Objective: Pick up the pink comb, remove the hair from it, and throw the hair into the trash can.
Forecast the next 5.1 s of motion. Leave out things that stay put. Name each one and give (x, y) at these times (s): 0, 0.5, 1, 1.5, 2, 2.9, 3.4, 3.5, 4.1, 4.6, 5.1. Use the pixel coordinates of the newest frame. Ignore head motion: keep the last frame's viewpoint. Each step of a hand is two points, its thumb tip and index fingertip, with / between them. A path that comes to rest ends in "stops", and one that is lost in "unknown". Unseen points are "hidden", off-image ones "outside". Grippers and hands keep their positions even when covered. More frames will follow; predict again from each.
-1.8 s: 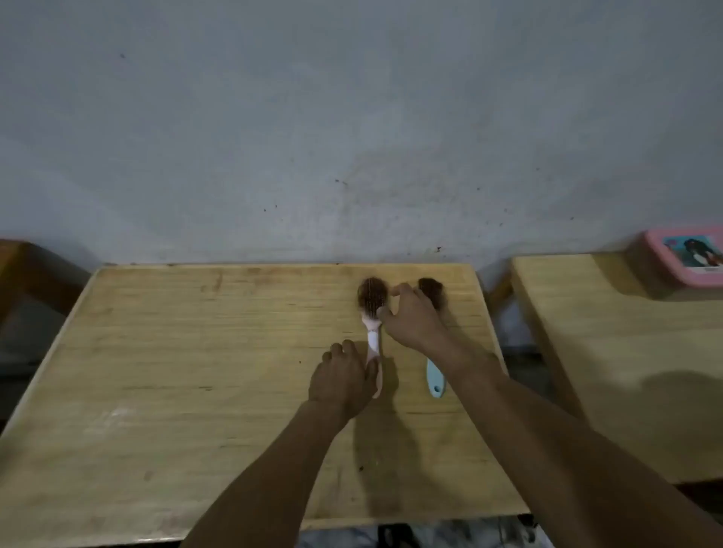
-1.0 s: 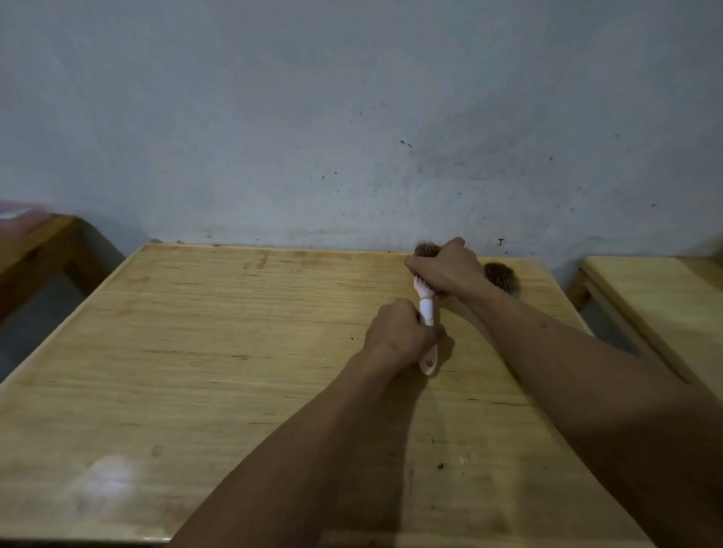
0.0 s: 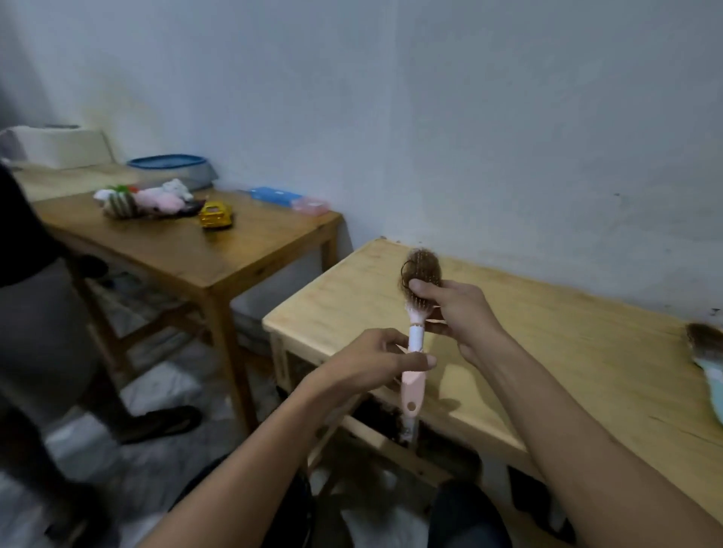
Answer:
pink hairbrush: (416, 332) (240, 437) (217, 473) (188, 515) (156, 535) (159, 489) (138, 515) (138, 511) (142, 499) (131, 507) (169, 507)
clump of brown hair: (420, 275) (247, 375) (218, 426) (201, 466) (169, 482) (187, 447) (180, 463) (186, 456) (199, 476) (172, 474) (220, 458)
left hand: (436, 355)/(419, 351) (248, 456)/(253, 449) (218, 454)/(232, 472) (182, 486)/(206, 518) (152, 505)/outside (165, 470)/(168, 517) (144, 495)/outside (143, 492)/(145, 546) (153, 479)/(147, 532) (139, 482)/(124, 544) (180, 483)/outside
right hand: (410, 288)/(411, 294) (248, 374)/(251, 372) (228, 412)/(234, 424) (226, 448)/(224, 453) (196, 424)/(197, 442) (246, 397)/(249, 400) (219, 414)/(222, 419) (235, 398)/(236, 405) (201, 454)/(205, 463) (197, 421)/(205, 437) (246, 403)/(245, 418)

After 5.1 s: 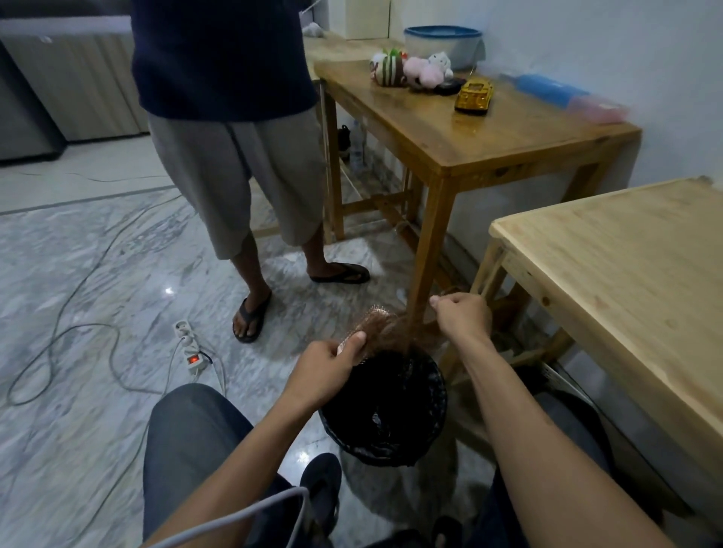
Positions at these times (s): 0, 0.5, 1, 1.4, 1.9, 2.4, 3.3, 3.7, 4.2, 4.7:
pink hairbrush: (351, 343) (343, 340) (337, 345) (332, 335) (306, 329) (340, 338) (342, 319) (324, 295) (355, 301) (329, 279)
clump of brown hair: (395, 331) (384, 337) (391, 334) (374, 324) (362, 319) (370, 317) (373, 318) (363, 311) (377, 320) (367, 324)
left hand: (364, 330)/(332, 364) (358, 329)/(326, 359) (356, 334)/(324, 367) (347, 319)/(325, 353) (305, 306)/(310, 339) (357, 338)/(350, 345) (346, 318)/(352, 329) (328, 303)/(335, 312) (361, 297)/(360, 316) (337, 275)/(336, 295)
right hand: (435, 297)/(428, 309) (383, 311)/(387, 310) (440, 294)/(439, 303) (385, 317)/(389, 319) (397, 328)/(398, 342) (408, 310)/(418, 295) (394, 337)/(408, 305) (386, 330)/(386, 346) (407, 308)/(411, 298) (408, 336)/(410, 340)

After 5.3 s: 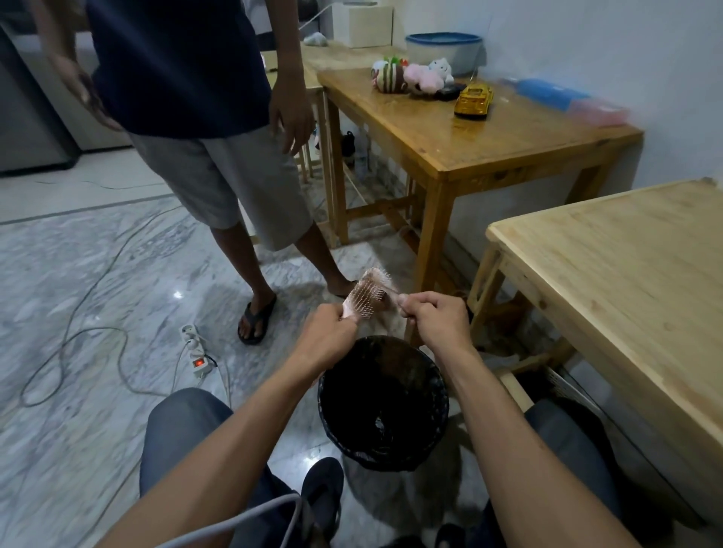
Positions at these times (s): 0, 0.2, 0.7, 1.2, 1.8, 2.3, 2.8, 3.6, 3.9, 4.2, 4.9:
pink hairbrush: (350, 311) (311, 304) (348, 305) (311, 285) (330, 280) (356, 297) (319, 276) (321, 291) (347, 298) (360, 305) (369, 301)
clump of brown hair: (382, 311) (369, 320) (367, 318) (368, 345) (372, 356) (379, 343) (378, 367) (386, 365) (394, 380) (378, 365) (378, 372)
left hand: (357, 313)/(357, 330) (320, 311)/(324, 328) (349, 307)/(346, 327) (311, 295)/(313, 309) (329, 293)/(334, 303) (354, 301)/(353, 317) (321, 289)/(327, 298) (324, 293)/(325, 309) (345, 301)/(340, 310) (358, 309)/(352, 316) (364, 307)/(364, 290)
right hand: (400, 295)/(396, 307) (420, 296)/(416, 307) (399, 300)/(405, 287) (414, 322)/(408, 333) (378, 317)/(377, 323) (383, 303)/(390, 285) (384, 325)/(379, 339) (395, 312)/(389, 321) (389, 299)/(395, 299) (383, 299)/(385, 305) (373, 287)/(378, 302)

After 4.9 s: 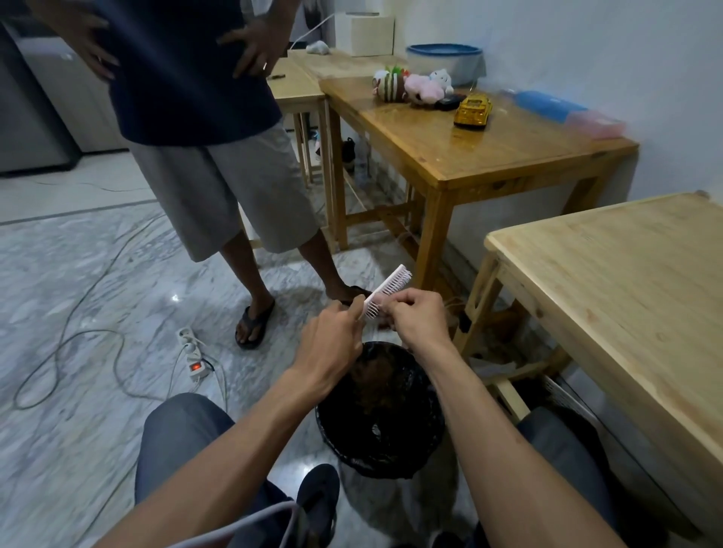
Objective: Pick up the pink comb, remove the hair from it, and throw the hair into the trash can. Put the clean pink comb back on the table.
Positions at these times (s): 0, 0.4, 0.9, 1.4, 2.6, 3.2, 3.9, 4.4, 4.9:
pink hairbrush: (368, 307) (343, 311) (351, 315) (333, 314) (670, 250) outside outside outside outside
left hand: (363, 314)/(364, 296) (335, 320)/(335, 309) (352, 316)/(345, 320) (331, 322)/(325, 333) (649, 277)/(635, 275) outside outside outside unknown
right hand: (372, 294)/(377, 309) (401, 321)/(392, 331) (389, 289)/(397, 301) (408, 304)/(402, 316) outside outside outside outside unknown

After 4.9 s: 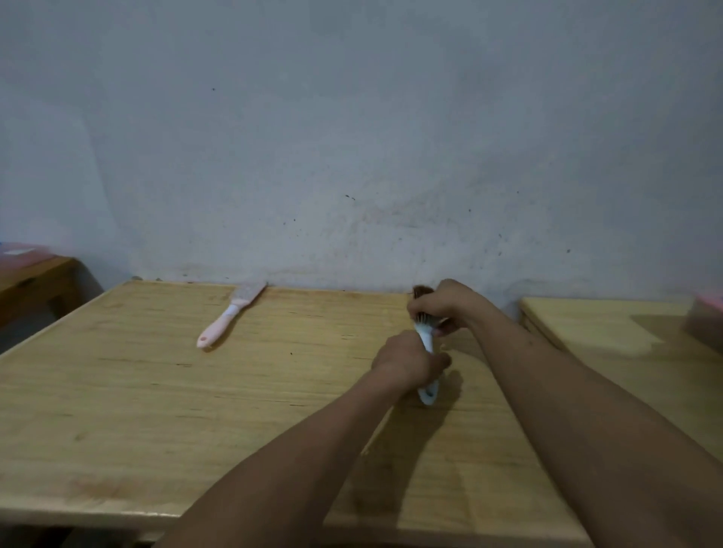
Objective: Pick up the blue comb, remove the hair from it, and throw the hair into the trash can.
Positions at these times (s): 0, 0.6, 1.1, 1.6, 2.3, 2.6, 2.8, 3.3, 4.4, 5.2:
light blue hairbrush: (427, 341) (202, 368) outside outside outside outside outside outside outside outside
clump of brown hair: (424, 301) (230, 311) outside outside outside outside outside outside outside outside
left hand: (446, 356)/(428, 357) (225, 354)/(218, 369) outside outside outside outside outside outside outside outside
right hand: (412, 318)/(424, 317) (247, 303)/(261, 302) outside outside outside outside outside outside outside outside

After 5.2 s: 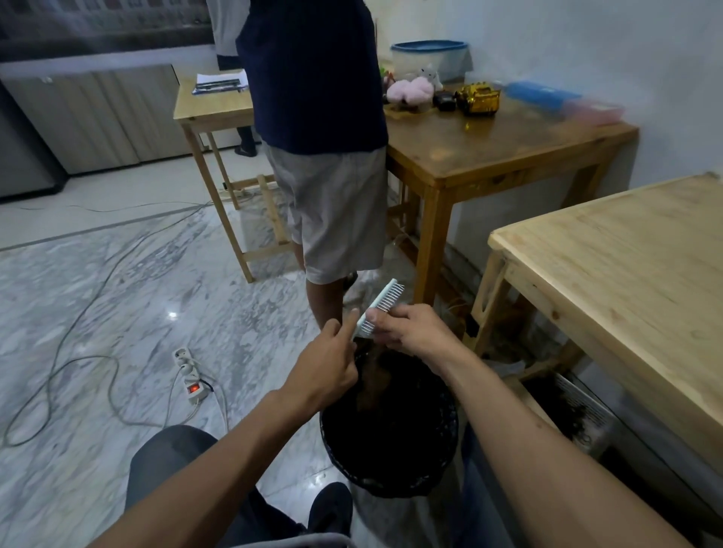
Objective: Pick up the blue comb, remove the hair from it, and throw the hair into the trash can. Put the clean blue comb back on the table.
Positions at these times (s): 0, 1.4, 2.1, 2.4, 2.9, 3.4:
light blue hairbrush: (360, 331) (337, 342) (386, 292) (465, 252) outside outside
clump of brown hair: (372, 379) (390, 441) (390, 441) hidden hidden hidden
left hand: (352, 348)/(360, 306) (336, 350)/(327, 337) (390, 306)/(388, 292) (463, 282)/(459, 263) outside outside
right hand: (369, 310)/(369, 318) (394, 340)/(391, 348) (421, 238)/(426, 236) (514, 189)/(525, 182) outside outside

